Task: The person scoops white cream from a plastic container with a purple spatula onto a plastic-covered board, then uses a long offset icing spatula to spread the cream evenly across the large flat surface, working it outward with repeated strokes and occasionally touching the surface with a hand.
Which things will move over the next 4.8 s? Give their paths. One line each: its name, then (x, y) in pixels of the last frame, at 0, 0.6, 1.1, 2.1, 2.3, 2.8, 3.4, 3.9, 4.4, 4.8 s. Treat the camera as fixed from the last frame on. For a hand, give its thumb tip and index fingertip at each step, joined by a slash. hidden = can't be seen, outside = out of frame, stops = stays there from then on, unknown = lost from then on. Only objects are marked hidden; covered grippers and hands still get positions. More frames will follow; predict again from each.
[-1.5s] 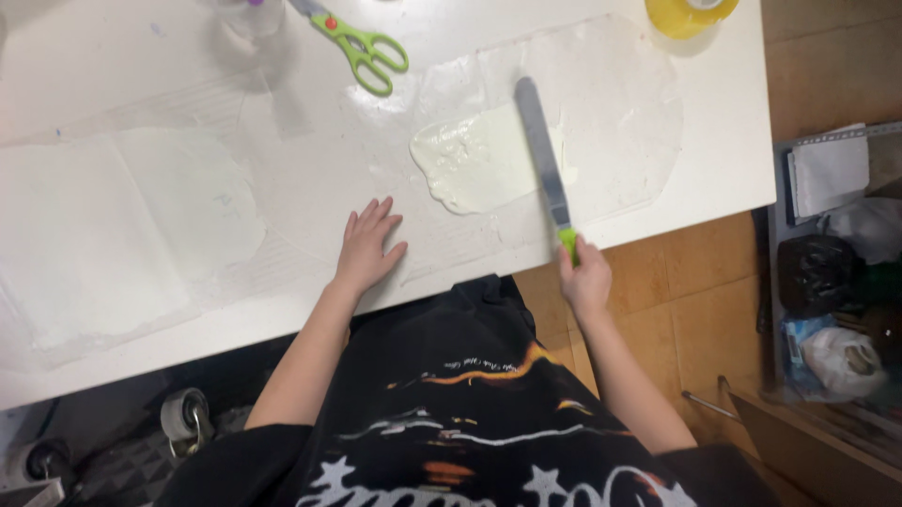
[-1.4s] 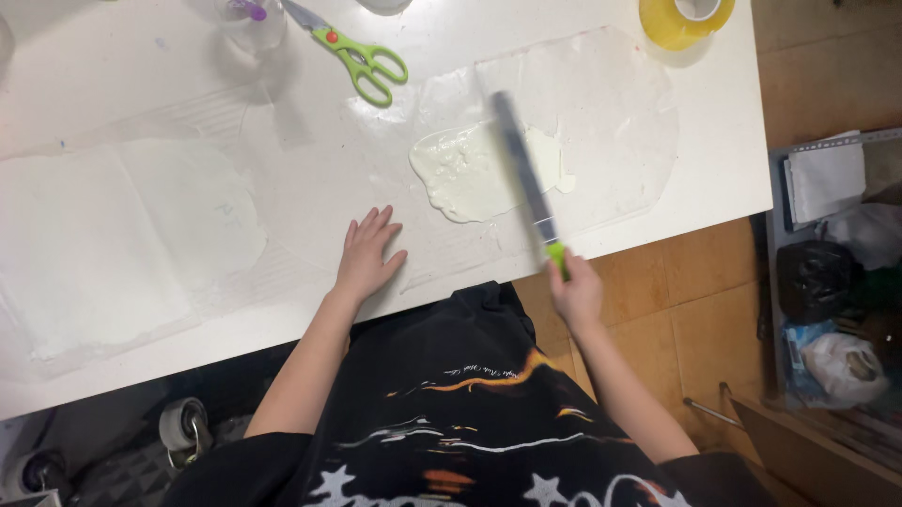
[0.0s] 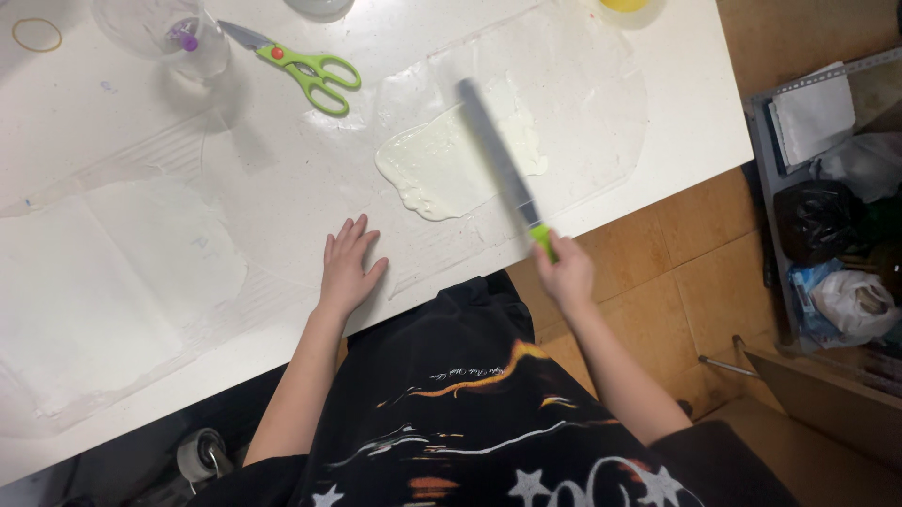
offset icing spatula with green handle: (509, 172) (563, 157) (544, 163) (418, 217) (465, 201) (462, 197) (504, 182) (493, 198) (487, 189) (515, 155)
right hand: (535, 244)/(547, 230) (569, 228)/(581, 222) (560, 233)/(575, 220) (470, 277)/(476, 260) (500, 269)/(508, 257) (503, 269)/(512, 258) (535, 258)/(543, 252) (532, 268)/(541, 255) (523, 261)/(530, 248) (541, 227)/(556, 213)

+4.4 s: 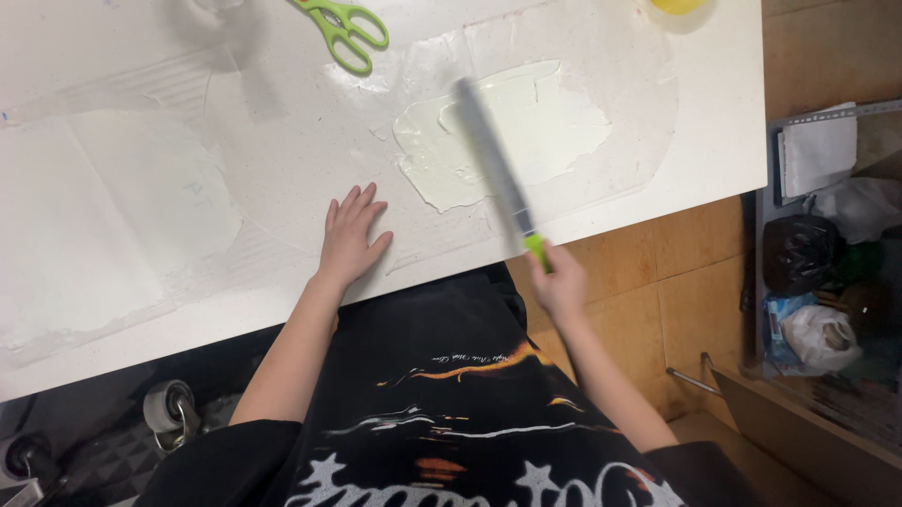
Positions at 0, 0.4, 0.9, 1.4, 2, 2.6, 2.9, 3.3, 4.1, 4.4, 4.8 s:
offset icing spatula with green handle: (505, 176) (535, 146) (624, 149) (610, 142) (621, 150) (607, 135) (508, 166) (633, 154) (567, 191) (494, 241) (473, 258)
left hand: (389, 236)/(384, 205) (388, 236)/(383, 204) (392, 235)/(387, 204) (385, 237)/(381, 205) (387, 226)/(380, 201) (393, 254)/(374, 222) (394, 251)/(374, 220) (393, 264)/(378, 225) (391, 266)/(378, 226) (395, 266)/(382, 227) (399, 274)/(389, 235)
right hand: (530, 254)/(538, 242) (551, 223)/(567, 211) (611, 227)/(626, 222) (606, 213)/(624, 204) (622, 212)/(631, 205) (617, 201)/(614, 196) (554, 220)/(553, 210) (634, 221)/(635, 221) (583, 259)/(587, 249) (539, 299)/(540, 284) (516, 321)/(520, 306)

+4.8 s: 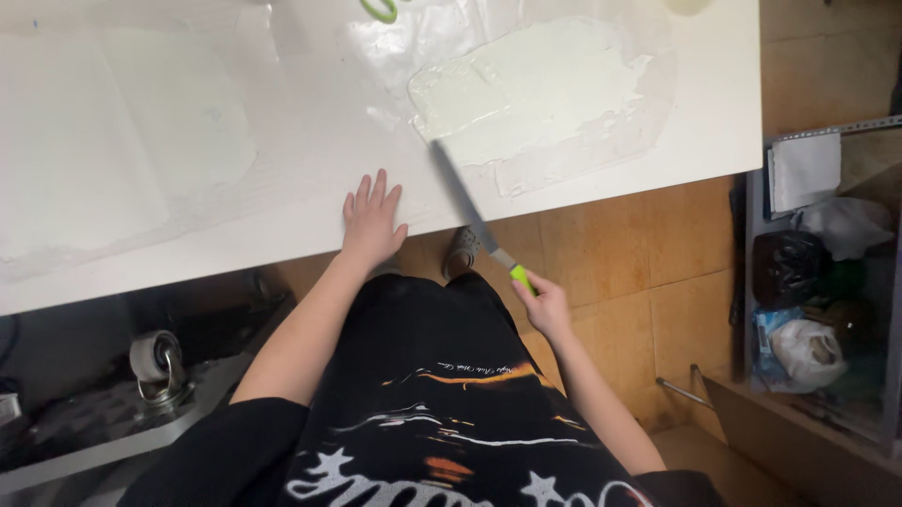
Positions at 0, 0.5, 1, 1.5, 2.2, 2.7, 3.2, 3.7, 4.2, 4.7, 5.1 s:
offset icing spatula with green handle: (476, 221) (466, 238) (461, 199) (435, 160) (445, 146) (499, 136) (546, 143) (468, 130) (562, 106) (608, 112) (493, 146)
left hand: (403, 228)/(396, 187) (400, 232)/(398, 198) (398, 233)/(398, 200) (398, 234)/(399, 201) (398, 230)/(398, 197) (400, 228)/(400, 195) (385, 229)/(385, 195) (366, 232)/(360, 208) (353, 228)/(341, 216) (351, 220)/(336, 207) (370, 223)/(355, 208)
right hand: (516, 285)/(519, 272) (508, 301)/(513, 288) (480, 274)/(491, 264) (440, 231)/(456, 226) (458, 222)/(472, 216) (493, 210)/(510, 206) (535, 204)/(554, 203) (491, 200)/(505, 190) (570, 188)/(582, 181) (607, 183)/(621, 178) (529, 220)/(536, 209)

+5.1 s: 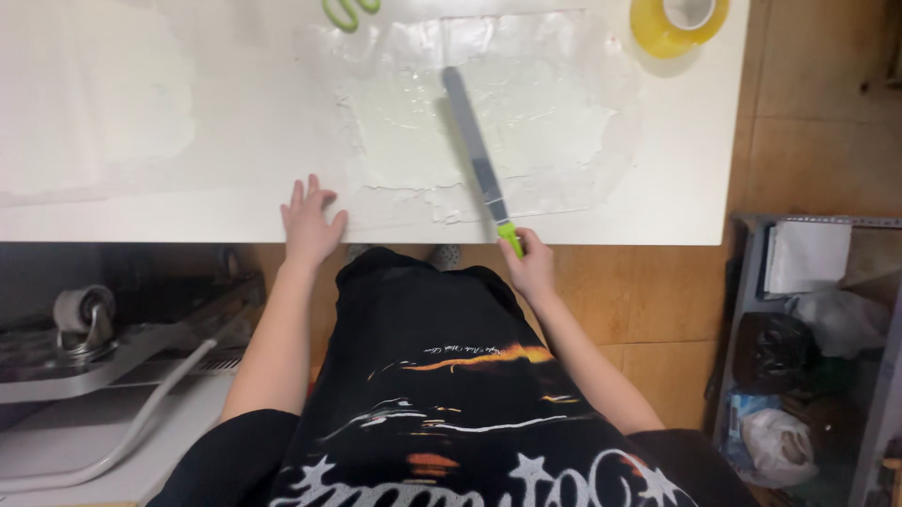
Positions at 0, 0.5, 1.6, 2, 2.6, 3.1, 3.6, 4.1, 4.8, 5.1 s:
offset icing spatula with green handle: (481, 162) (500, 167) (487, 149) (472, 59) (471, 57) (484, 72) (531, 126) (533, 129) (488, 96) (536, 65)
left hand: (346, 213)/(335, 196) (358, 241)/(360, 202) (413, 227)/(368, 219) (393, 228)/(335, 222) (400, 229)/(343, 220) (381, 223)/(334, 212) (371, 50)/(361, 46) (359, 57)/(370, 46) (355, 234)/(370, 241) (353, 227)/(358, 231)
right hand: (502, 241)/(513, 232) (489, 247)/(495, 243) (563, 155)/(569, 138) (551, 75)/(560, 56) (544, 82)/(556, 66) (561, 94)/(571, 76) (600, 159)/(609, 144) (601, 169)/(607, 157) (558, 126)/(569, 110) (594, 116)/(607, 101)

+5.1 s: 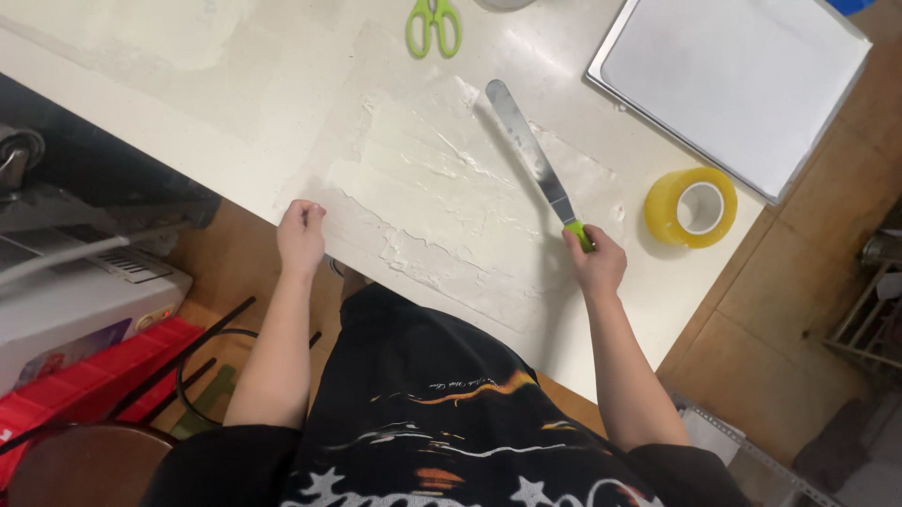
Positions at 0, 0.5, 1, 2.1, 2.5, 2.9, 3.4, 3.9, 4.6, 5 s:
offset icing spatula with green handle: (541, 166) (566, 214) (569, 223) (574, 268) (564, 249) (578, 270) (418, 235) (416, 221) (390, 247) (401, 244)
left hand: (316, 205)/(319, 211) (300, 201)/(318, 224) (300, 203)/(316, 222) (304, 202)/(318, 221) (311, 201)/(322, 221) (319, 204)/(325, 221) (314, 222)/(316, 224) (321, 224)/(323, 225) (315, 230)/(319, 229) (279, 231)/(282, 229)
right hand: (563, 233)/(580, 227) (583, 280)/(597, 278) (583, 289)/(596, 289) (578, 334)/(584, 340) (569, 319)/(575, 325) (558, 342)/(550, 349) (421, 309)/(424, 311) (403, 289)/(409, 295) (410, 310)/(421, 315) (430, 307)/(443, 311)

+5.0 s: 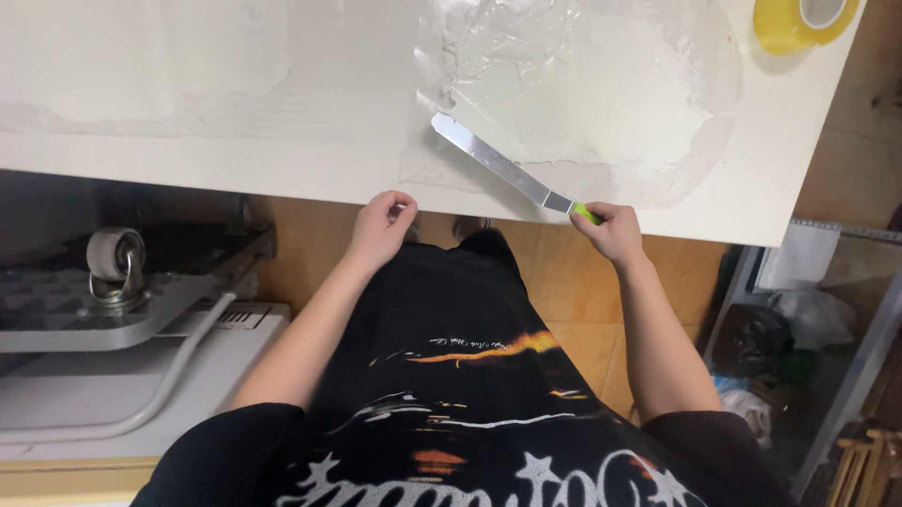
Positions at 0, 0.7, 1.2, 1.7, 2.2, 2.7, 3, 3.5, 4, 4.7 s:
offset icing spatula with green handle: (513, 173) (503, 177) (551, 154) (522, 135) (467, 127) (564, 155) (632, 168) (621, 169) (550, 144) (618, 144)
left hand: (413, 208)/(411, 206) (419, 225)/(417, 193) (427, 218)/(420, 191) (432, 215)/(422, 190) (405, 222)/(419, 190) (411, 209)/(426, 178) (414, 198)/(420, 180) (407, 176)/(405, 171) (407, 169)/(398, 167) (411, 168)/(405, 164)
right hand: (573, 218)/(582, 217) (564, 210)/(572, 212) (619, 195)/(622, 193) (548, 223)/(548, 221) (447, 214)/(452, 212) (531, 221)/(535, 223) (590, 231)/(597, 234) (596, 237)/(600, 239) (548, 226)/(559, 220) (590, 219)/(602, 220)

